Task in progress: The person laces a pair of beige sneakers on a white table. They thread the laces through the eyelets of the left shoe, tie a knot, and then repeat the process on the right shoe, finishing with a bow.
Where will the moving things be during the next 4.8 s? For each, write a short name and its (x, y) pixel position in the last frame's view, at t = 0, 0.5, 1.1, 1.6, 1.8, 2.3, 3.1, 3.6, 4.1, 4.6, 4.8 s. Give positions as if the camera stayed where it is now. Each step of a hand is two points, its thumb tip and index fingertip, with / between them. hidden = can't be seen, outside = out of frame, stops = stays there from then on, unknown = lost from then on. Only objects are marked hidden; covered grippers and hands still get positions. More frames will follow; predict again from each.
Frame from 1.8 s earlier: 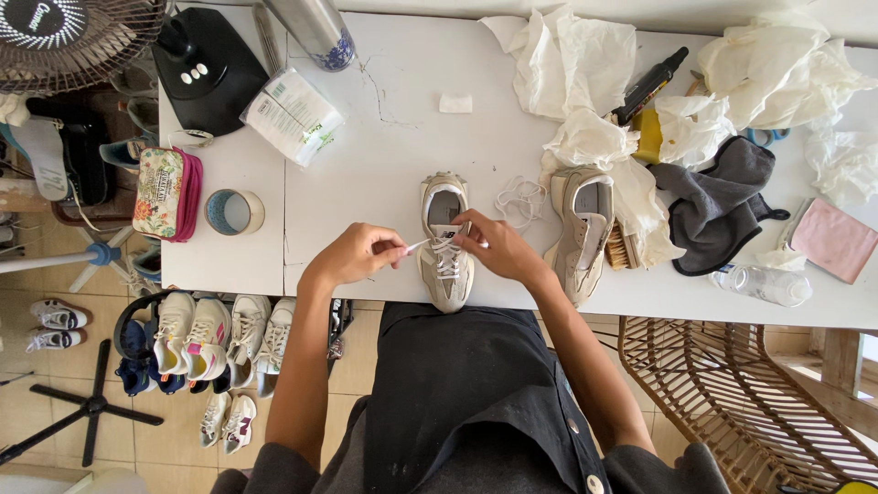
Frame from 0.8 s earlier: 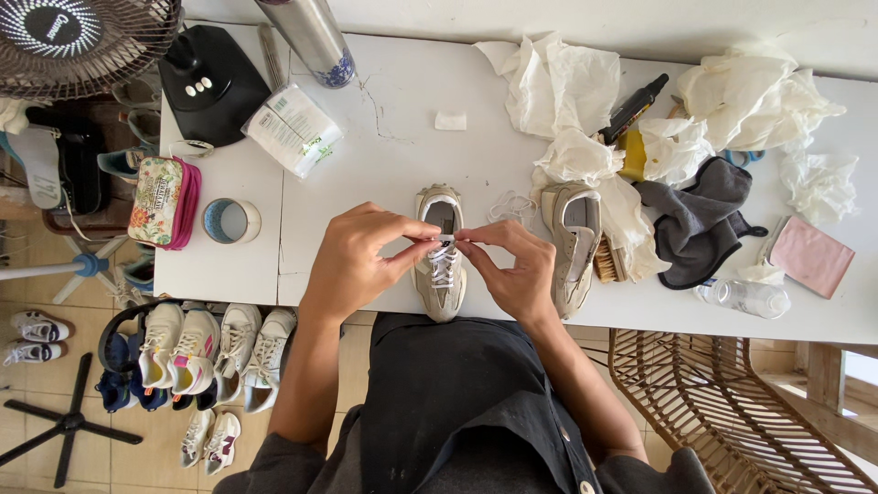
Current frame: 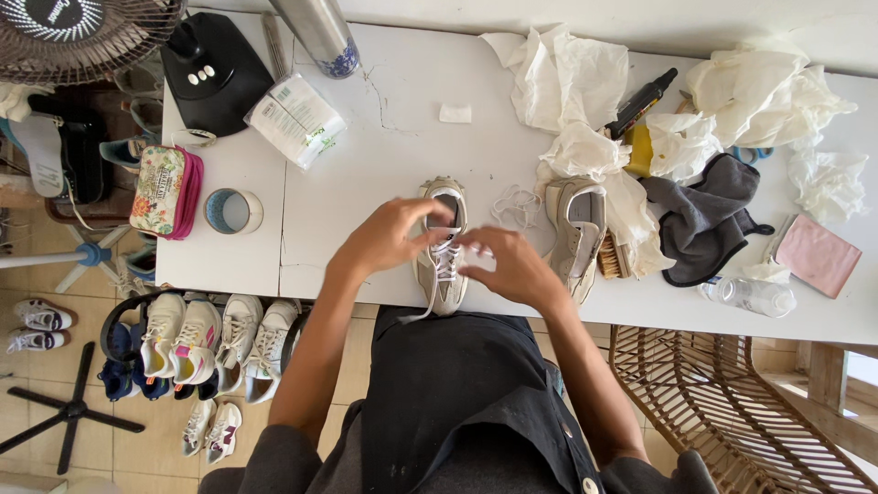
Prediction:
white shoelace: (442, 259) (444, 258) (446, 257) (446, 254) (442, 254) (442, 252) (442, 243) (443, 242) (444, 251) stops
left hand: (453, 235)/(452, 222) (457, 241)/(443, 241) (466, 237)/(456, 234) (436, 251)/(426, 243) (421, 250)/(423, 249) (408, 247)/(411, 252) (433, 224)/(436, 211) (433, 220)/(438, 212) (456, 238)/(456, 229) (458, 252)/(451, 231) (452, 229)/(448, 235)
right hand: (460, 271)/(458, 245) (458, 243)/(463, 246) (465, 245)/(469, 248) (467, 247)/(470, 250) (466, 248)/(470, 253) (476, 261)/(466, 256) (465, 214)/(466, 209) (464, 211)/(463, 206) (461, 229)/(446, 253) (458, 235)/(464, 227) (461, 230)/(464, 223)

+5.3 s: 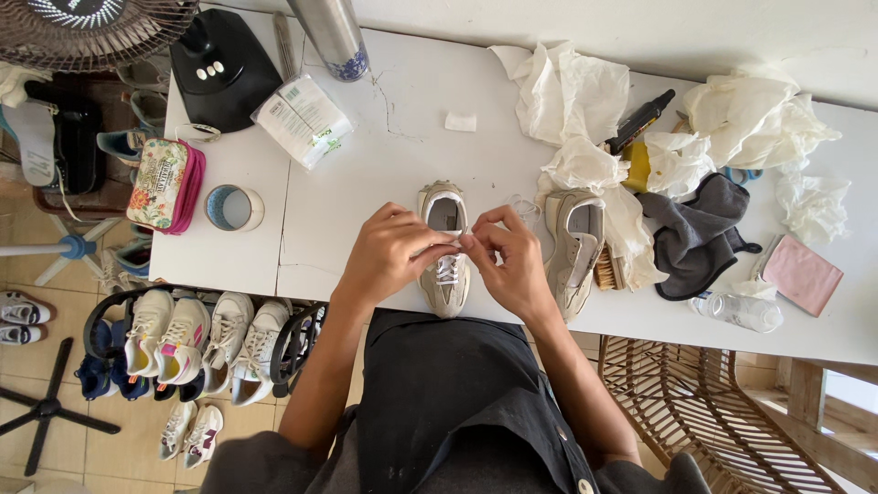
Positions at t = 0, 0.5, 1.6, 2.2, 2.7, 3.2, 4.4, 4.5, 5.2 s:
left hand: (454, 244)/(450, 242) (460, 260)/(453, 252) (422, 247)/(423, 242) (409, 240)/(414, 239) (413, 241)/(418, 240) (448, 244)/(450, 246) (445, 247)/(454, 244) stops
right hand: (468, 235)/(467, 248) (456, 265)/(457, 266) (460, 255)/(462, 256) (493, 259)/(492, 259) (478, 234)/(478, 244) (458, 234)/(457, 234) (454, 238)/(454, 232) (451, 248)/(448, 234) (455, 250)/(461, 232)

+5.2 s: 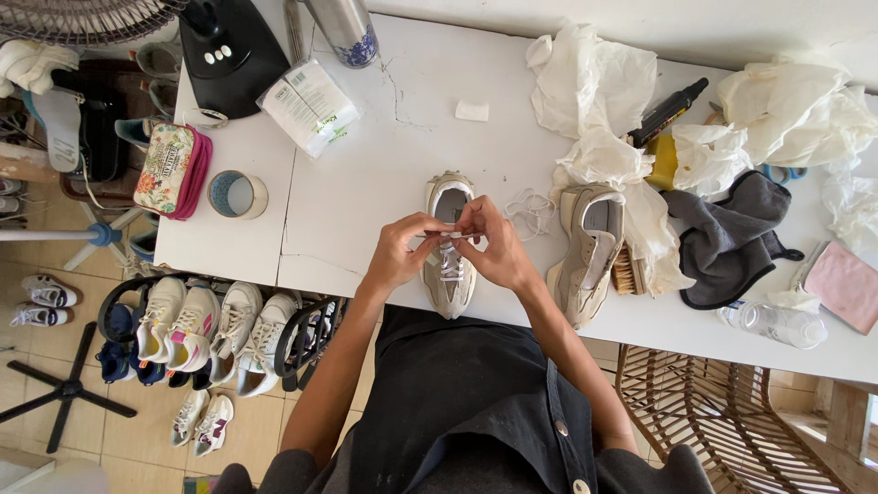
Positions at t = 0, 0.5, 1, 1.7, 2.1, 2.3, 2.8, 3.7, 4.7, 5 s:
beige sneaker: (450, 246) (450, 246) (450, 246) (450, 246) (450, 246) (450, 246) (452, 245) (436, 218) stops
white shoelace: (450, 248) (454, 248) (452, 249) (450, 249) (450, 247) (452, 246) (449, 224) stops
white shoelace: (528, 213) (528, 213) (528, 213) (528, 213) (528, 213) (528, 213) (528, 213) (513, 251) (552, 292) (539, 291)
left hand: (450, 236)/(455, 229) (452, 233)/(453, 220) (450, 237)/(444, 235) (430, 232)/(425, 234) (424, 228)/(418, 230) (426, 226)/(426, 217) (462, 259)/(430, 216) (466, 277)/(481, 264) (532, 301)/(555, 247) (543, 288)/(533, 284)
right hand: (457, 242)/(463, 224) (454, 241)/(452, 228) (458, 241)/(456, 242) (473, 253)/(480, 254) (480, 250)/(486, 251) (472, 256)/(480, 234) (461, 273)/(478, 239) (507, 281)/(513, 280) (604, 292)/(597, 292) (556, 304)/(558, 313)

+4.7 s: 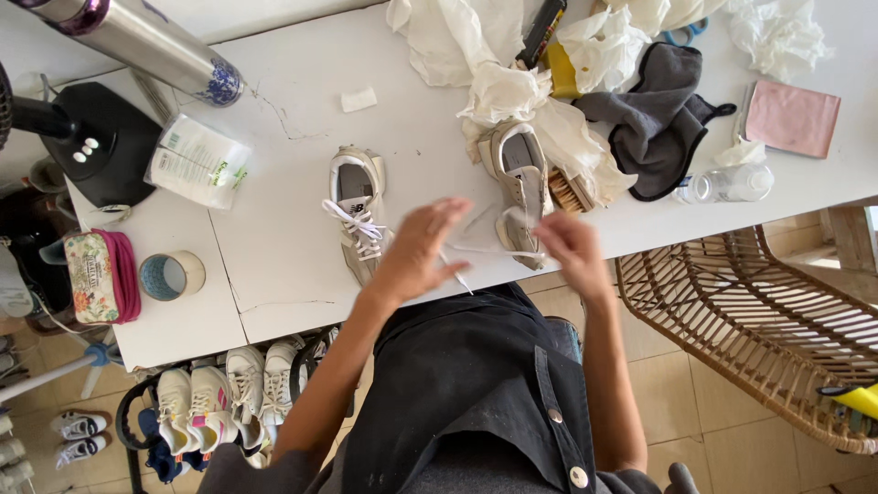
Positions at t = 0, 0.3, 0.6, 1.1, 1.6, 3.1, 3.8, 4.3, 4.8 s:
white shoelace: (491, 248) (482, 253) (496, 238) (489, 246) (482, 240) (488, 245) (559, 233) (535, 263) (527, 251)
left hand: (472, 265)/(470, 206) (475, 249)/(467, 249) (445, 222)/(427, 224) (480, 250)/(460, 261) (444, 237)/(438, 235) (477, 243)/(478, 251) (539, 239)/(542, 252) (530, 206)/(530, 200) (535, 226)/(534, 216)
right hand: (536, 229)/(532, 230) (495, 260)/(501, 267) (554, 245)/(551, 262) (523, 253)/(519, 268) (535, 243)/(529, 251) (518, 251)/(528, 256) (574, 213)/(568, 207) (567, 218)/(567, 214) (559, 223)/(562, 222)

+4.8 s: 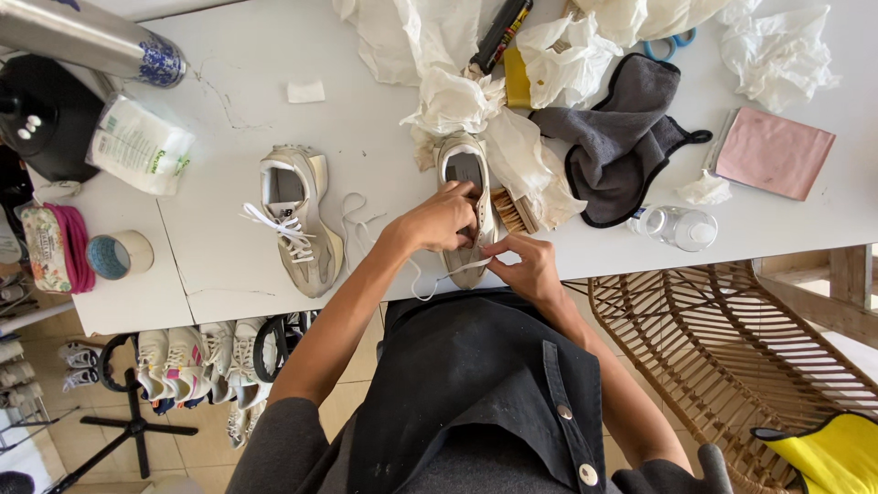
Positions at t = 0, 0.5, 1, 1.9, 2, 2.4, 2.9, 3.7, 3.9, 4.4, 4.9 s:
white shoelace: (425, 291) (426, 291) (432, 290) (461, 244) (466, 247) (456, 248) (464, 256) (465, 266) (477, 254) (478, 259) (497, 254)
left hand: (470, 247)/(471, 235) (474, 250)/(473, 239) (486, 230)/(478, 225) (460, 246)/(463, 233) (470, 254)/(466, 242) (476, 274)/(455, 272) (480, 283)/(464, 271) (472, 283)/(463, 273) (464, 274)/(457, 268) (475, 270)/(473, 263) (473, 265)/(477, 274)
right hand: (484, 253)/(484, 254) (490, 246)/(486, 246) (481, 249)/(488, 236) (480, 257)/(484, 241) (475, 257)/(477, 245) (465, 261)/(475, 258) (470, 252)/(478, 249) (471, 266)/(484, 267) (507, 229)/(521, 237) (478, 255)/(492, 260) (513, 233)/(514, 226)

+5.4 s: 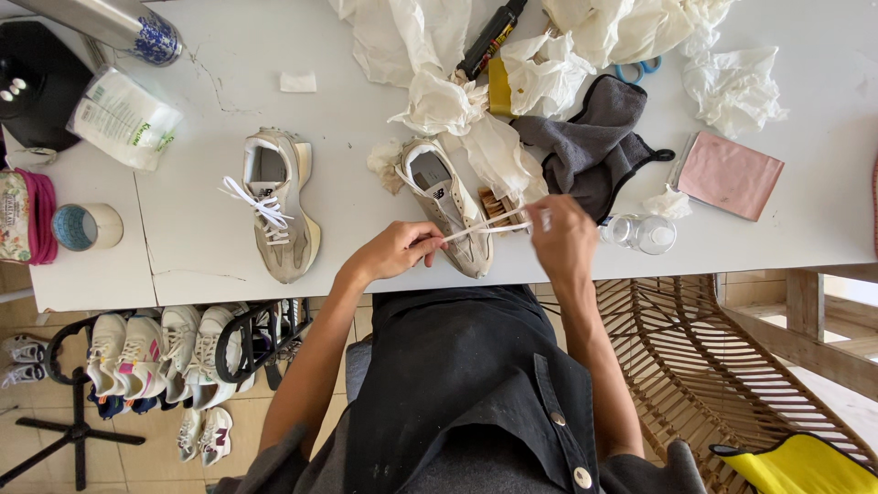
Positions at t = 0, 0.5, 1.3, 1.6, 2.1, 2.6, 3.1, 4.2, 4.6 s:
white shoelace: (483, 228) (513, 227) (497, 225) (512, 223) (515, 214) stops
left hand: (440, 241)/(443, 251) (465, 240)/(462, 251) (445, 245)/(447, 260) (458, 246)/(458, 259) (436, 231)/(443, 209) (446, 251)/(445, 231) (450, 242)/(449, 238) (450, 260)/(440, 238) (456, 249)/(440, 244)
right hand: (527, 207)/(530, 213) (457, 238)/(456, 223) (528, 206)/(531, 207) (465, 240)/(459, 227) (463, 238)/(463, 232) (456, 251)/(465, 251) (455, 254)/(469, 259) (455, 254)/(455, 245) (453, 254)/(455, 245)

